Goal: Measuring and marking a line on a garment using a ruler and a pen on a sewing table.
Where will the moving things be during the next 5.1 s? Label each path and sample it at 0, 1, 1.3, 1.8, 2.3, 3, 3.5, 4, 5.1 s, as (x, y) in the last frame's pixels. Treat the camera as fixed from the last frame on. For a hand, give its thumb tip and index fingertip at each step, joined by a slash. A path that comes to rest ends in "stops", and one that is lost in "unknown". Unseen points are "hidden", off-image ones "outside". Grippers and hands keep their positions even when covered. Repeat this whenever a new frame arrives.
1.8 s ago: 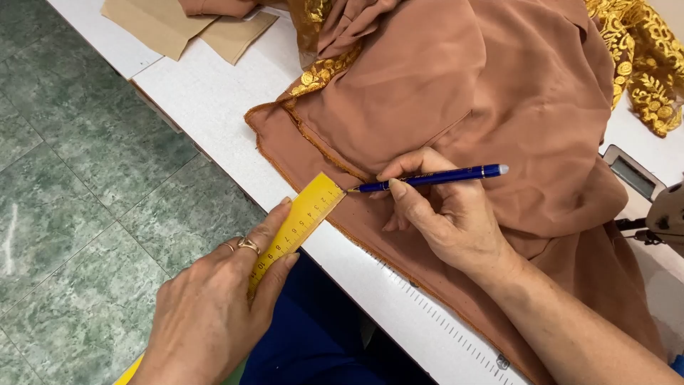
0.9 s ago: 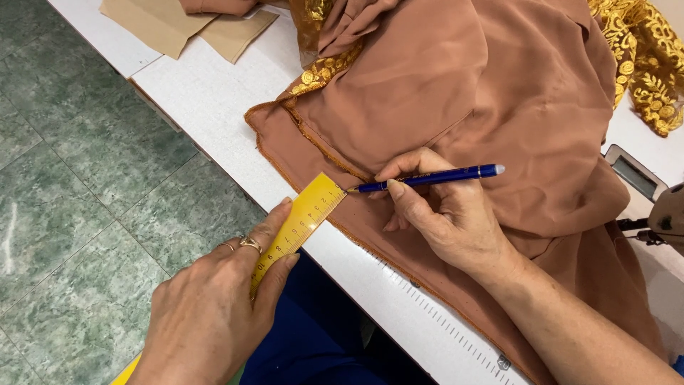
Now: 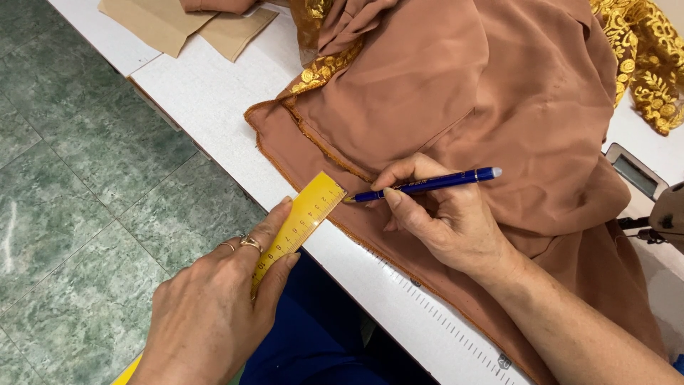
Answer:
yellow ruler: (292, 232) (120, 328) (217, 310) (531, 310) outside outside (555, 379) outside outside
blue pen: (424, 185) (496, 309) outside outside outside (548, 377) outside outside outside
left hand: (293, 260)/(282, 200) (7, 185)/(9, 156) (18, 154)/(37, 155) (386, 278)/(400, 246) (376, 241)/(350, 255) (389, 249)/(413, 191) (370, 254)/(386, 192) (393, 318)/(416, 254) (395, 284)/(406, 237)
right hand: (389, 194)/(378, 188) (429, 312)/(401, 288) outside outside/(587, 357) outside (509, 375)/(511, 319) outside/(527, 337) outside/(546, 344) outside/(554, 363)

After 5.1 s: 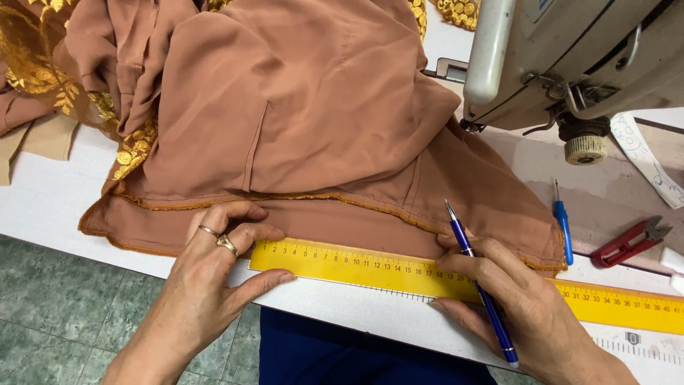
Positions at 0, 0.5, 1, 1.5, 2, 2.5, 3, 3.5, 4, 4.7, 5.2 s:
yellow ruler: (454, 280) (455, 280) (454, 281) (456, 293) (461, 309) (469, 315) (470, 315) (474, 316) (478, 318) (494, 325) (520, 301)
blue pen: (481, 284) (482, 286) (484, 287) (501, 301) (513, 312) (515, 314) (516, 315) (513, 313) (518, 317) (544, 322) (592, 297)
left hand: (289, 276)/(279, 233) (288, 275)/(280, 232) (287, 275)/(280, 232) (285, 278)/(281, 246) (274, 260)/(275, 238) (259, 244)/(268, 231) (264, 251)/(286, 237) (255, 266)/(290, 242) (259, 266)/(289, 241) (264, 261)/(290, 240) (267, 262)/(289, 241)
right hand: (437, 305)/(440, 267) (436, 306)/(441, 268) (437, 305)/(441, 268) (454, 315)/(455, 282) (474, 338)/(474, 310) (476, 347)/(482, 326) (475, 347)/(480, 322) (479, 346)/(473, 302) (488, 346)/(486, 316) (537, 338)/(513, 319) (557, 324)/(538, 281)

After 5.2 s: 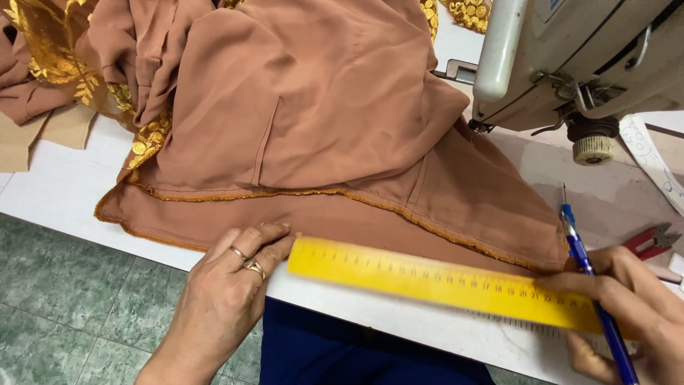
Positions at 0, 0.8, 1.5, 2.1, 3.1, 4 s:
yellow ruler: (524, 299) (514, 291) stops
left hand: (274, 251)/(296, 231) (261, 254)/(308, 235) (262, 257)/(311, 237) (272, 271)/(313, 239) (294, 257)/(316, 239) (293, 259)/(321, 238)

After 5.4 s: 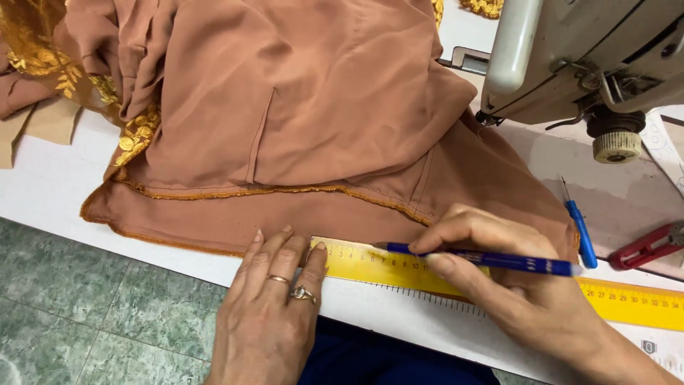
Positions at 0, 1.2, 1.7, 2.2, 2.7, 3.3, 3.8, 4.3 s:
yellow ruler: (588, 299) (591, 299) (612, 298) (442, 280) (432, 277) (531, 289) (563, 296) (572, 312)
blue pen: (476, 258) (398, 245) (445, 246) (432, 230) (433, 230) (598, 300) (631, 289) (634, 302)
left hand: (308, 270)/(320, 245) (373, 287)/(356, 252) (375, 287)/(357, 255) (375, 285)/(358, 253) (372, 287)/(358, 252) (351, 283)/(346, 248) (347, 275)/(361, 251) (343, 276)/(356, 253)
right hand: (434, 258)/(416, 254) (374, 255)/(349, 240) (414, 253)/(390, 245) (399, 238)/(378, 237) (396, 242)/(381, 242) (556, 334)/(553, 292) (612, 326)/(595, 279) (602, 346)/(592, 298)

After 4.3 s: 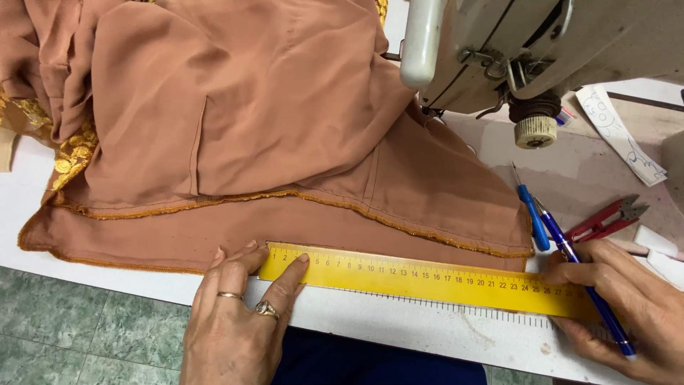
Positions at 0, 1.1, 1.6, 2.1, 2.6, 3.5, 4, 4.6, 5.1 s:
yellow ruler: (518, 293) (513, 296) (512, 296) (445, 286) (437, 283) (435, 283) (537, 303) (519, 300) (430, 286)
blue pen: (584, 277) (586, 283) (589, 284) (477, 273) (466, 271) (466, 269) (417, 257) (396, 262) (471, 275)
left hand: (293, 279)/(303, 255) (280, 279)/(302, 252) (279, 283)/(304, 251) (292, 285)/(305, 251) (290, 282)/(305, 252) (292, 281)/(304, 249) (327, 288)/(301, 255) (350, 301)/(323, 260) (350, 297)/(323, 259)
right hand: (558, 322)/(546, 276) (555, 331)/(547, 284) (555, 331)/(544, 284) (445, 327)/(437, 273) (431, 310)/(437, 271) (432, 308)/(435, 272) (387, 263)/(365, 250) (364, 266)/(352, 257) (430, 268)/(418, 273)

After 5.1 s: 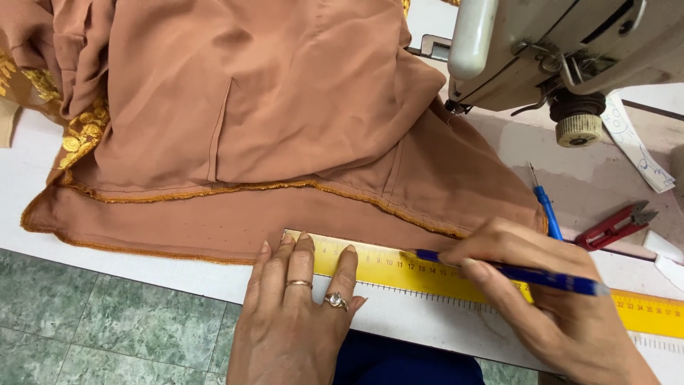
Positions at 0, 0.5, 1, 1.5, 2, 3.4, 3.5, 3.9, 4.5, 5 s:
yellow ruler: (454, 281) (466, 283) (430, 311) (66, 347) outside (46, 242) (45, 244) (48, 244) stops
blue pen: (507, 271) (514, 285) (541, 291) (331, 316) (346, 171) (363, 177) (363, 178) (364, 179) (347, 210) (362, 202)
left hand: (369, 291)/(345, 251) (343, 286)/(325, 239) (228, 297)/(219, 308) (294, 346)/(296, 278) outside/(54, 178) (103, 276)/(125, 216) (104, 276)/(124, 216) (105, 276)/(125, 214) (105, 279)/(129, 216) (106, 278)/(130, 216)
right hand: (465, 263)/(447, 268) (476, 329)/(466, 283) (505, 331)/(496, 286) (300, 357)/(293, 309) (319, 181)/(292, 152) (339, 172)/(321, 176) (338, 172)/(319, 177) (339, 174)/(321, 177) (306, 211)/(303, 220) (320, 197)/(321, 214)

